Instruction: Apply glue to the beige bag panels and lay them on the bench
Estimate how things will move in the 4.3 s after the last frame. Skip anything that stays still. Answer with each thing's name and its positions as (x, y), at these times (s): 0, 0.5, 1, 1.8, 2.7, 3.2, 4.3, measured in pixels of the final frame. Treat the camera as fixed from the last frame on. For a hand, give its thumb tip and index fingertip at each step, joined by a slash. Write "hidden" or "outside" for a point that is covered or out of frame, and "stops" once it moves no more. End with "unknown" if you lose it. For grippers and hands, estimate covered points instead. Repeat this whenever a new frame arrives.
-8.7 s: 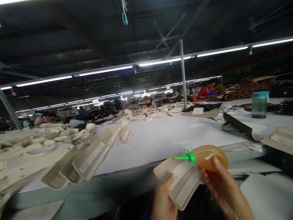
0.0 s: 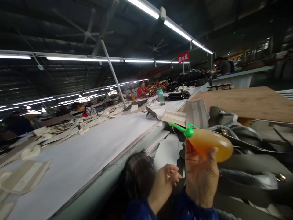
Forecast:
amber glue bottle with green nozzle: (209, 144) (189, 143) (204, 151) (169, 136) (146, 144) (149, 143) (140, 161)
beige bag panel: hidden hidden hidden (138, 173) (129, 175) (124, 176) (128, 180)
right hand: (212, 144)/(209, 134) (199, 146)/(198, 133) (208, 155)/(205, 138) (176, 137)/(172, 131) (149, 142)/(145, 139) (152, 142)/(148, 137) (134, 174)/(139, 146)

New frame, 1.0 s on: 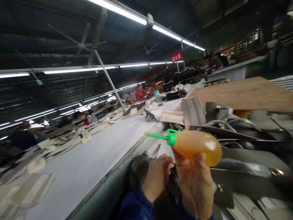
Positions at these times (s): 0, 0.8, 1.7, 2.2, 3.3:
amber glue bottle with green nozzle: (195, 147) (165, 136) (144, 146) (147, 145) (137, 163)
beige bag panel: hidden (140, 175) (131, 178) (125, 179) (129, 182)
right hand: (196, 150)/(197, 135) (171, 136)/(168, 131) (148, 144)/(144, 141) (150, 143)/(146, 139) (131, 176)/(137, 148)

